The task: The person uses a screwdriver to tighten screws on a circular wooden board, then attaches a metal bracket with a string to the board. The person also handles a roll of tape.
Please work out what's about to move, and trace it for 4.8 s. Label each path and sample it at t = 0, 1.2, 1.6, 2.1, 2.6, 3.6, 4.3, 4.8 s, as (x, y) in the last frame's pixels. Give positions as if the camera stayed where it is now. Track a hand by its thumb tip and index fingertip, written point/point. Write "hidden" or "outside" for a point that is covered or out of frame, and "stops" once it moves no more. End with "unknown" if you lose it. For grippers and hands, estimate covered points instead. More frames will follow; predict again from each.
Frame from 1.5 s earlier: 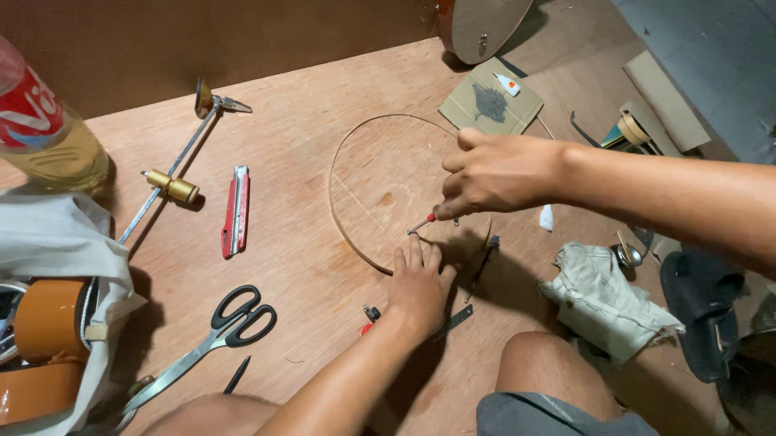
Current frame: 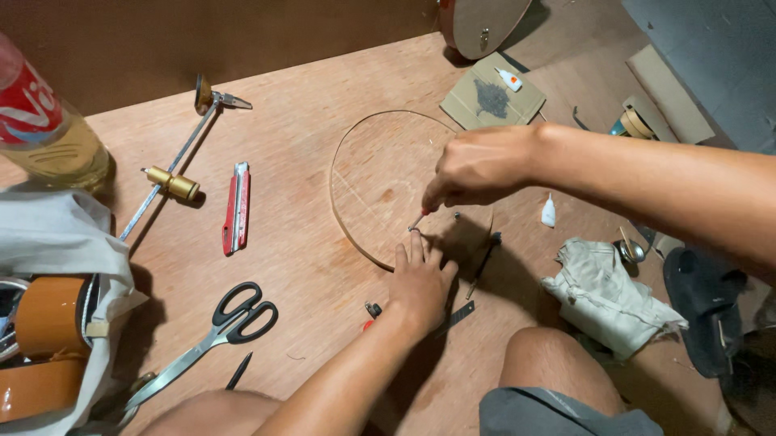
screwdriver with dark and red handle: (427, 211) (429, 215) (431, 210) (427, 209) (426, 209) (511, 182) (488, 177) (487, 177)
round plywood board: (411, 194) (411, 194) (411, 194) (411, 194) (411, 194) (407, 185) (385, 190) (386, 188)
left hand: (430, 303)/(448, 271) (432, 305)/(446, 273) (433, 302)/(449, 272) (431, 303)/(448, 275) (431, 308)/(446, 274) (345, 165)/(315, 158) (421, 260)/(421, 226) (351, 209)/(350, 206)
right hand: (445, 200)/(438, 210) (451, 204)/(445, 217) (431, 204)/(436, 198) (422, 207)/(423, 210) (440, 204)/(436, 209) (507, 183)/(495, 191) (497, 196)/(507, 179) (494, 169)/(505, 149)

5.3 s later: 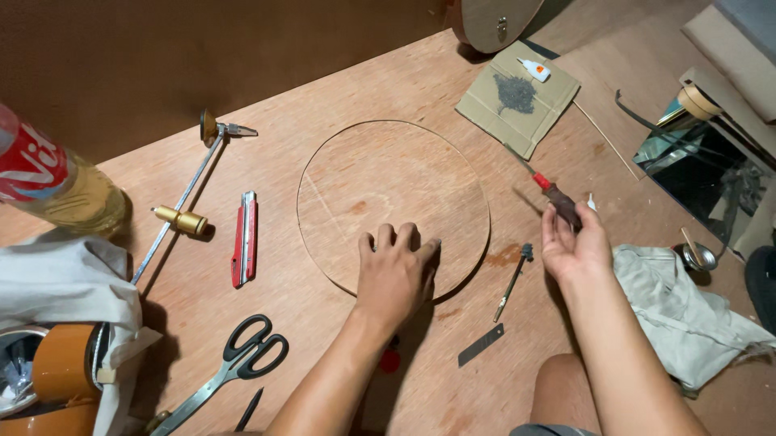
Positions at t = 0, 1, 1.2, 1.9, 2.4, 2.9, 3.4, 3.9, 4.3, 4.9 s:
screwdriver with dark and red handle: (549, 191) (529, 237) stops
round plywood board: (394, 212) (400, 245) stops
left hand: (428, 270)/(432, 250) (301, 297)/(317, 322) outside outside (570, 397)/(541, 337) (645, 435)/(585, 388) (315, 379)/(314, 383) (353, 368)/(360, 366) (95, 369)/(81, 362) (22, 409)/(8, 395)
right hand: (582, 201)/(572, 210) (334, 327)/(321, 304) outside/(191, 407) outside (602, 355)/(577, 323) (593, 357)/(575, 341) (414, 392)/(406, 365) (423, 387)/(410, 371) (100, 343)/(107, 351) (109, 346)/(129, 342)

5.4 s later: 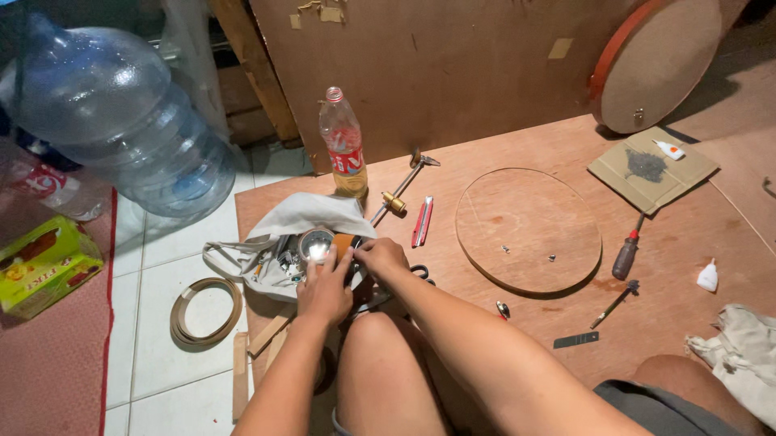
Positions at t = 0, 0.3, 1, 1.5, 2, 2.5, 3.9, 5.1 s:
white string: hidden (363, 222) (559, 177) (515, 244) (533, 266) (542, 270) (381, 263) (459, 255)
loose snap-off knife blade: (576, 339) (576, 339) (576, 339) (576, 339) (576, 339) (576, 339) (410, 286) (512, 331)
left hand: (348, 289)/(351, 251) (336, 260)/(327, 236) (494, 182)/(494, 185) (448, 229)/(445, 231) (539, 258)/(537, 259) (501, 280)/(504, 279) (371, 268)/(361, 253) (458, 256)/(457, 251)
right hand: (350, 251)/(354, 251) (355, 210)/(355, 214) (650, 174)/(642, 186) (587, 252)/(582, 260) (536, 273)/(523, 261) (587, 262)/(577, 266) (424, 297)/(420, 284) (525, 335)/(518, 325)

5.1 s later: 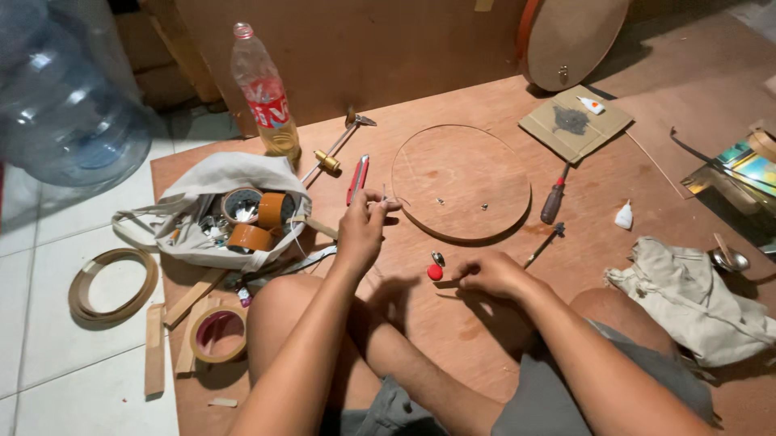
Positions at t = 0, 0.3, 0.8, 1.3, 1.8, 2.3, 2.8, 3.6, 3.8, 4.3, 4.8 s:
white string: (386, 203) (429, 235) (445, 239) (431, 235) (437, 250) (438, 247) (440, 251) (488, 216) (471, 226) (463, 218) (462, 221)
loose snap-off knife blade: (449, 283) (463, 296) stops
left hand: (384, 203)/(384, 200) (431, 232)/(431, 229) (446, 247)/(445, 242) (430, 237)/(427, 230) (443, 241)/(438, 236) (436, 237)/(431, 233) (442, 242)/(436, 237) (437, 200)/(439, 197) (436, 201)/(438, 196) (441, 206)/(446, 202) (442, 206)/(447, 201)
right hand: (459, 284)/(454, 276) (449, 232)/(450, 215) (460, 229)/(461, 214) (446, 242)/(438, 222) (438, 234)/(438, 231) (451, 220)/(441, 219) (439, 232)/(441, 226) (485, 164)/(488, 161) (465, 189)/(469, 182) (457, 190)/(468, 189) (457, 195)/(465, 195)

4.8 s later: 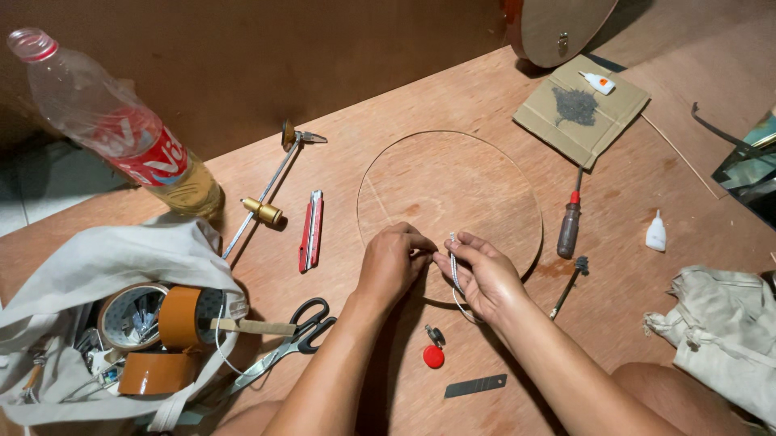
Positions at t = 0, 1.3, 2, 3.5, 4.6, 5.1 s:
white string: (457, 276) (439, 258) (437, 256) (463, 238) (494, 287) (486, 292)
left hand: (428, 259)/(434, 250) (426, 256)/(433, 249) (426, 245)/(419, 244) (456, 230)/(447, 213) (479, 246)/(476, 252) (481, 245)/(477, 244)
right hand: (447, 243)/(456, 235) (445, 258)/(443, 237) (437, 260)/(438, 239) (461, 235)/(473, 208) (502, 256)/(511, 230) (496, 258)/(508, 233)

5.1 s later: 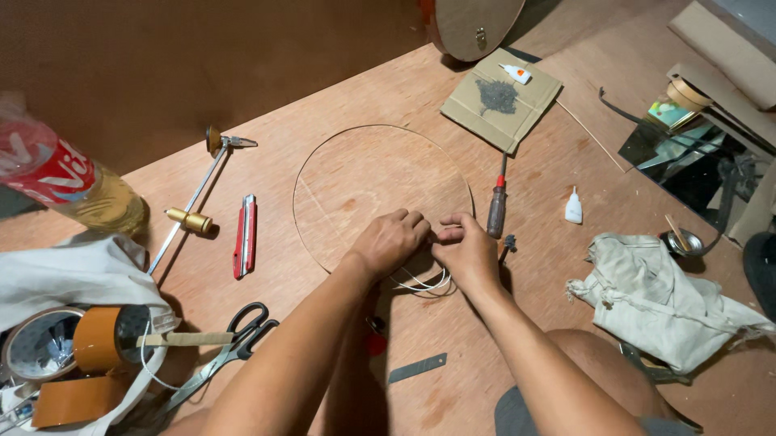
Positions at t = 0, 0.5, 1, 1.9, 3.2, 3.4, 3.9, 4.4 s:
white string: (428, 280) (425, 280) (422, 279) (416, 267) (445, 207) (437, 225) (417, 242) (416, 242)
left hand: (420, 236)/(416, 235) (421, 233)/(417, 225) (419, 230)/(420, 223) (419, 230)/(429, 225) (430, 200)/(438, 210) (430, 218)/(426, 211) (421, 237)/(427, 217) (424, 222)/(429, 217)
right hand: (434, 246)/(443, 222) (431, 239)/(443, 225) (434, 241)/(444, 229) (431, 238)/(443, 231) (466, 186)/(462, 185) (452, 211)/(450, 207) (424, 248)/(438, 229) (422, 241)/(441, 229)

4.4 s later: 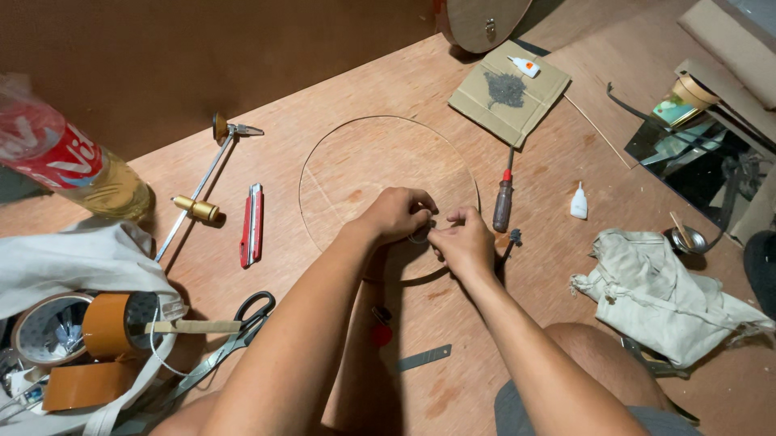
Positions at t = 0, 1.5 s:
white string: (422, 234) (437, 229)
left hand: (430, 214)/(435, 210) (424, 224)/(418, 221)
right hand: (429, 234)/(448, 222) (451, 219)/(451, 210)

